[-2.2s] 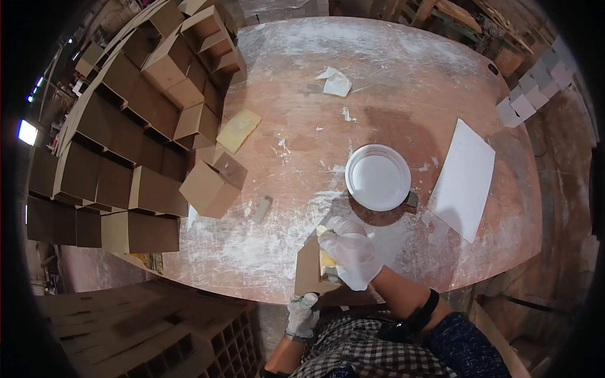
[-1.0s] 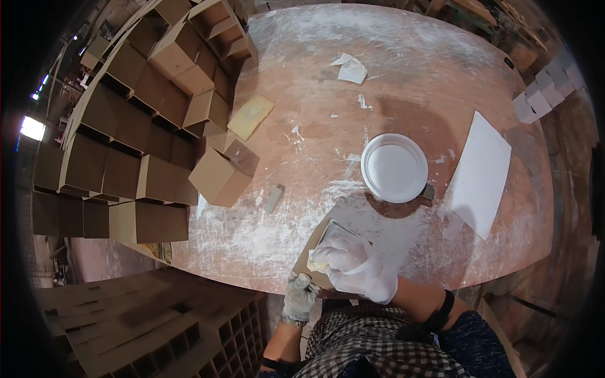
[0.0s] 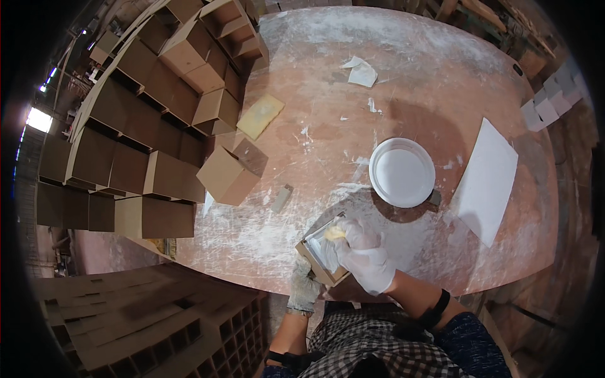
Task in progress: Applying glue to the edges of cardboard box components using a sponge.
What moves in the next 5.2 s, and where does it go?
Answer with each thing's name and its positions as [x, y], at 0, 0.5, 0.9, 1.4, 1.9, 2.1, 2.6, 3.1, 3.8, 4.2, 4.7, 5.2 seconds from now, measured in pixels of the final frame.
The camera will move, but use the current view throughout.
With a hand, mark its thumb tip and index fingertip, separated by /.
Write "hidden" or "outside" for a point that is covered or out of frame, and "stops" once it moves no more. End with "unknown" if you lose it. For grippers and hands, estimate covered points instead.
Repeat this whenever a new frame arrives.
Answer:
brown square box, partly coated white: [328, 249] [333, 246] [334, 244] [334, 241] [340, 240] [338, 234] [344, 253] [344, 254] [346, 253] [345, 252] [346, 254] [351, 250]
folded yellow sponge: [335, 233] [328, 279] [352, 260] [329, 268] [364, 257] [354, 261] [341, 265] [360, 256] [368, 237] [340, 249] [356, 263] [338, 249]
left hand: [302, 260]/[310, 247] [303, 248]/[308, 235] [303, 241]/[310, 230] [302, 237]/[311, 225] [327, 275]/[323, 255] [317, 258]/[318, 241] [317, 250]/[325, 238] [316, 247]/[324, 235] [317, 250]/[324, 239] [320, 255]/[326, 240] [320, 252]/[326, 242] [323, 256]/[326, 244]
right hand: [336, 246]/[330, 235] [339, 273]/[327, 273] [363, 267]/[353, 263] [344, 269]/[334, 265] [373, 260]/[364, 259] [362, 268]/[354, 264] [353, 266]/[341, 261] [368, 264]/[360, 260] [368, 251]/[364, 241] [349, 246]/[345, 239] [364, 272]/[353, 259] [342, 247]/[339, 241]

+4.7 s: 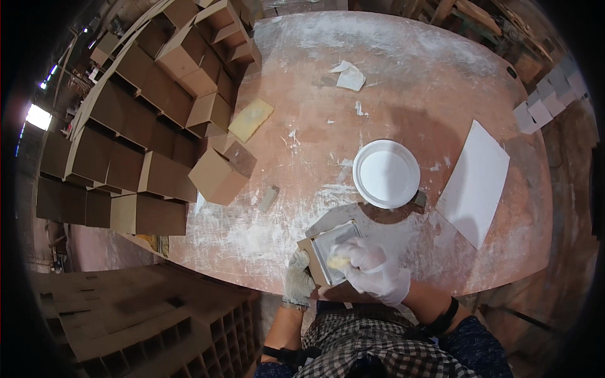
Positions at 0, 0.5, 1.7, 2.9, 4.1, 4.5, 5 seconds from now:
brown square box, partly coated white: [332, 253] [336, 249] [335, 251] [334, 246] stops
folded yellow sponge: [338, 262] [320, 247] [321, 246] [343, 287] [371, 237] [396, 261] [349, 223]
right hand: [346, 271]/[334, 257] [323, 245]/[321, 239] [335, 250]/[330, 245] [355, 280]/[348, 278] [375, 235]/[369, 225] [392, 259]/[388, 247] [352, 226]/[354, 214]

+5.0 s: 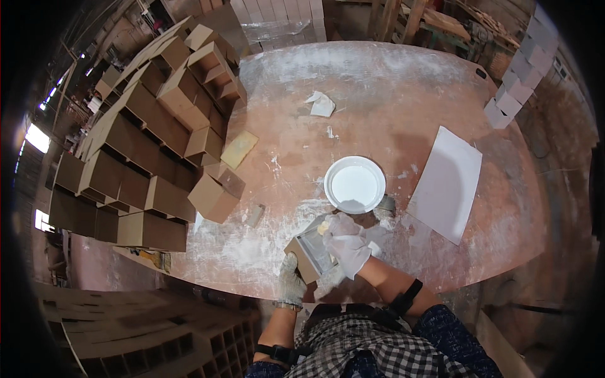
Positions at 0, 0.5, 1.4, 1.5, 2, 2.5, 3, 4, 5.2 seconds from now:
folded yellow sponge: [325, 231] [350, 262] [318, 270] [317, 268] [316, 269] [321, 264] [321, 259] [333, 229] [347, 230]
right hand: [328, 233]/[329, 223] [350, 268]/[347, 261] [321, 278]/[318, 271] [324, 274]/[320, 268] [325, 272]/[315, 260] [325, 276]/[315, 270] [327, 266]/[321, 262] [336, 227]/[339, 222] [351, 218]/[346, 214]

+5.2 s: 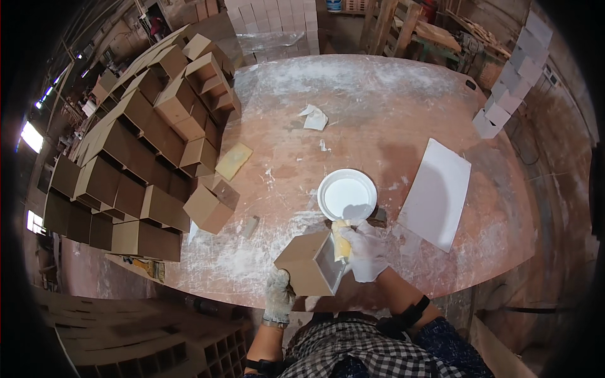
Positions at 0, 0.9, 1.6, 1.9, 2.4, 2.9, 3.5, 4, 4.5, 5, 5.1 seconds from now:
brown square box, partly coated white: [310, 264] [299, 268] [278, 250] [303, 248] [311, 261] [324, 269] [332, 268] [329, 262] stops
folded yellow sponge: [340, 241] [355, 252] [363, 286] [365, 278] [365, 280] [354, 207] [363, 207] [349, 257] [341, 271] [327, 249] [322, 232]
left hand: [283, 271]/[288, 258] [262, 272]/[271, 261] [245, 260]/[252, 251] [296, 263]/[300, 259] [305, 279]/[307, 267] [318, 282]/[319, 270] [327, 280]/[329, 267] [323, 276]/[326, 265] [323, 279]/[325, 270] [329, 282]/[329, 270] [328, 276]/[329, 266]
right hand: [344, 229]/[339, 226] [356, 245]/[351, 227] [362, 283]/[357, 275] [365, 271]/[361, 263] [366, 269]/[361, 263] [353, 205]/[355, 203] [359, 202]/[363, 201] [358, 253]/[354, 250] [347, 272]/[342, 270] [333, 249]/[328, 247] [330, 244]/[324, 239]

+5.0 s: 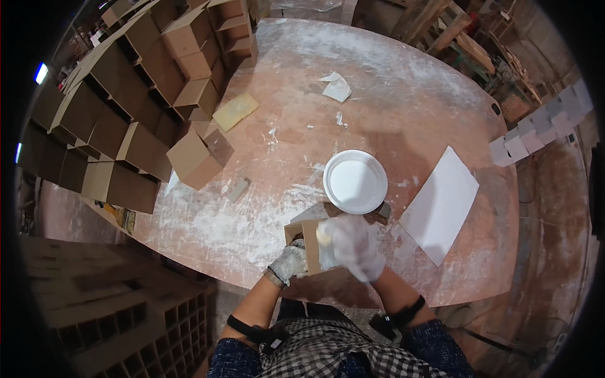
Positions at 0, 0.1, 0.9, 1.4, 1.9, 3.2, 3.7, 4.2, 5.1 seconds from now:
folded yellow sponge: [324, 236] [323, 216] [312, 219] [313, 230] [351, 193] [329, 282] [304, 229] [364, 289] [333, 258]
left hand: [310, 266]/[312, 253] [311, 261]/[314, 250] [321, 257]/[323, 243] [315, 257]/[318, 243] [312, 258]/[316, 245] [305, 251]/[310, 238] [303, 244]/[311, 236] [310, 258]/[315, 243] [311, 251]/[310, 242]
right hand: [331, 238]/[327, 234] [329, 231]/[324, 224] [325, 232]/[313, 224] [326, 237]/[317, 230] [351, 200]/[347, 191] [337, 282]/[329, 277] [320, 229]/[308, 220] [373, 292]/[370, 283] [347, 265]/[336, 256]

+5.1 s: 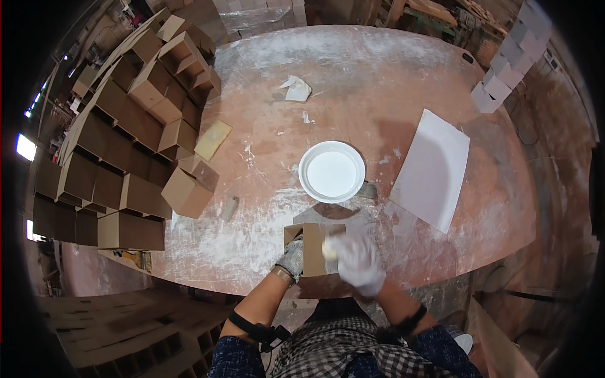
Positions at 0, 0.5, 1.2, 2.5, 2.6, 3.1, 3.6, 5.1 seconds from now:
brown square box, partly coated white: [316, 249] [317, 248] [322, 247] [322, 249] [325, 247] [324, 249] [326, 248] [331, 244]
folded yellow sponge: [330, 249] [328, 247] [320, 279] [315, 247] [321, 281] [343, 267] [326, 234] [325, 298]
left hand: [318, 248]/[318, 240] [323, 250]/[322, 238] [323, 257]/[325, 245] [327, 249]/[326, 237] [332, 254]/[332, 238] [323, 249]/[325, 239] [321, 240]/[326, 231] [334, 246]/[332, 233]
right hand: [346, 253]/[331, 246] [338, 250]/[329, 243] [329, 280]/[318, 276] [328, 249]/[317, 242] [332, 278]/[321, 276] [355, 264]/[345, 259] [338, 237]/[328, 228] [337, 292]/[328, 293]

